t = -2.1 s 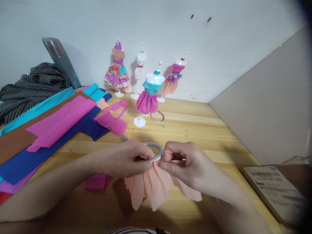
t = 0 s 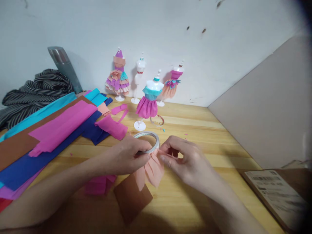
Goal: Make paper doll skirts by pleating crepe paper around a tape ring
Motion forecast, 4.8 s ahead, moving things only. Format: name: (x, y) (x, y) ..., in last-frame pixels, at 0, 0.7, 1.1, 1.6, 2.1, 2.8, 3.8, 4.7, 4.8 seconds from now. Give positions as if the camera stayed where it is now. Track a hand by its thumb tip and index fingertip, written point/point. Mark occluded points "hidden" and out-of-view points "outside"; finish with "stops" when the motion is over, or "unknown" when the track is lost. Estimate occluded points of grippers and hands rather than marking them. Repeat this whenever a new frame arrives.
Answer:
right hand: (162, 153)/(164, 159) (166, 154)/(167, 165) (164, 159)/(161, 166) (165, 162)/(160, 172) (164, 165)/(158, 174) (164, 168)/(157, 177) (162, 158)/(161, 165) (162, 154)/(166, 160) (162, 154)/(167, 160)

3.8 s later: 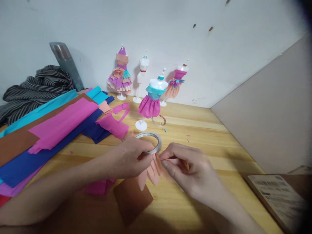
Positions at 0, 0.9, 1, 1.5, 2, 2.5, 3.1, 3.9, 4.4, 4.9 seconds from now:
white tape ring: (148, 144) (150, 145) (150, 145) (153, 144) (151, 140) (149, 136) (150, 138) (150, 139) stops
peach pleated crepe paper: (152, 170) (155, 173) (155, 173) (159, 169) (161, 160) (159, 157) (161, 161) (160, 164) stops
left hand: (145, 155)/(139, 159) (148, 158)/(141, 162) (149, 159)/(140, 163) (155, 156)/(143, 159) unknown
right hand: (165, 159)/(164, 167) (164, 155)/(169, 162) (164, 155)/(170, 162) (166, 152)/(169, 152) (176, 149)/(169, 122) (169, 152)/(168, 120) (172, 148)/(172, 147) (169, 152)/(171, 157) (166, 154)/(172, 162) (166, 148)/(173, 156)

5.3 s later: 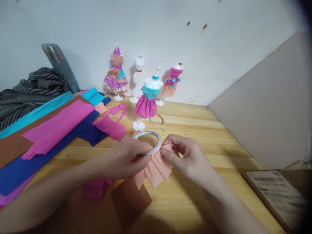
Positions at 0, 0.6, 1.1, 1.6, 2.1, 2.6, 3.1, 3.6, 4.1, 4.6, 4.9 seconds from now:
white tape ring: (147, 142) (147, 144) (149, 142) (148, 141) (150, 141) (151, 142) (152, 143) (154, 142) (152, 141) (147, 133) (144, 129)
peach pleated crepe paper: (156, 166) (157, 171) (156, 168) (153, 169) (157, 169) (157, 170) (158, 171) (160, 167) (159, 166) (160, 152) (159, 147)
left hand: (147, 156)/(137, 161) (149, 158)/(137, 164) (147, 155)/(141, 163) (145, 154)/(138, 160) (148, 155)/(141, 163) (147, 157)/(139, 165) (149, 159)/(138, 167) (150, 157)/(139, 165) (149, 155)/(142, 164) (149, 145)/(146, 154) (147, 141)/(144, 150)
right hand: (161, 149)/(165, 155) (158, 148)/(168, 157) (164, 145)/(170, 153) (164, 157)/(161, 164) (169, 151)/(173, 163) (166, 152)/(171, 161) (164, 153)/(173, 158) (163, 152)/(177, 152) (169, 147)/(176, 159) (175, 155)/(165, 145) (175, 151)/(165, 149)

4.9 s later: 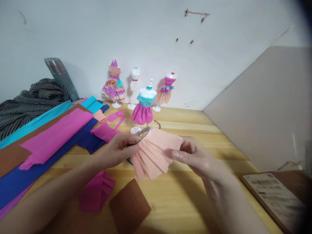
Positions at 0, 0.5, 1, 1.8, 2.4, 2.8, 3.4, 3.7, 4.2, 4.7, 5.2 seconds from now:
white tape ring: (140, 136) (138, 134) (144, 143) (146, 145) (145, 146) (145, 145) (142, 144) (141, 142) (143, 142) stops
peach pleated crepe paper: (154, 153) (151, 150) (154, 163) (152, 169) (152, 170) (150, 168) (148, 166) (148, 164) (149, 165) (150, 167) (150, 168)
left hand: (143, 148)/(140, 157) (138, 145)/(135, 154) (142, 157)/(135, 164) (146, 159)/(141, 166) (143, 161)/(135, 168) (143, 158)/(137, 166) (140, 156)/(134, 163) (140, 155)/(133, 161) (141, 156)/(133, 162) (142, 157)/(135, 164) (143, 158)/(137, 166)
right hand: (168, 156)/(160, 155) (158, 170)/(158, 166) (160, 147)/(167, 154) (163, 152)/(163, 160) (160, 151)/(163, 157) (160, 151)/(160, 160) (159, 150)/(158, 157) (160, 149)/(163, 156) (163, 145)/(166, 153) (161, 145)/(163, 153) (162, 146)/(162, 154)

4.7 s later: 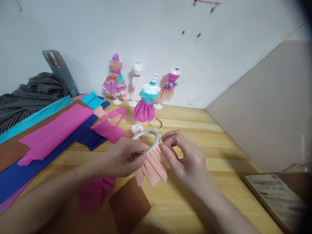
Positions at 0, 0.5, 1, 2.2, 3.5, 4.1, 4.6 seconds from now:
white tape ring: (146, 142) (146, 143) (146, 145) (144, 147) (146, 149) (146, 146) (146, 146)
peach pleated crepe paper: (152, 166) (152, 167) (153, 169) (148, 171) (151, 175) (151, 170) (146, 174)
right hand: (165, 144)/(167, 152) (165, 145)/(165, 153) (156, 147)/(167, 149) (155, 151)/(163, 161) (158, 153)/(164, 161) (159, 150)/(164, 157) (161, 157)/(159, 165)

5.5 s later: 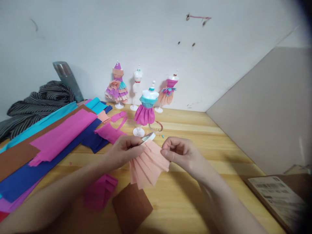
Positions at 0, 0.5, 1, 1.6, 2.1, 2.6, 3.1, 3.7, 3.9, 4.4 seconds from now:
white tape ring: (146, 139) (146, 144) (146, 147) stops
peach pleated crepe paper: (148, 163) (149, 168) (146, 174) (146, 174) (148, 173) (149, 173) (149, 172) (146, 174) (146, 174) (150, 172)
left hand: (145, 147)/(136, 156) (144, 156)/(133, 160) (145, 157)/(135, 162) (144, 158)/(135, 164) (145, 157)/(135, 164) (145, 157)/(135, 165) (144, 158)/(136, 165) (144, 159)/(136, 166) (144, 159)/(137, 167) (147, 161)/(137, 168)
right hand: (158, 150)/(166, 156) (158, 151)/(161, 157) (161, 156)/(160, 164) (160, 155)/(160, 164) (159, 154)/(160, 161) (157, 153)/(162, 161) (158, 153)/(163, 159) (161, 157)/(160, 165) (159, 156)/(159, 162) (156, 155)/(166, 156)

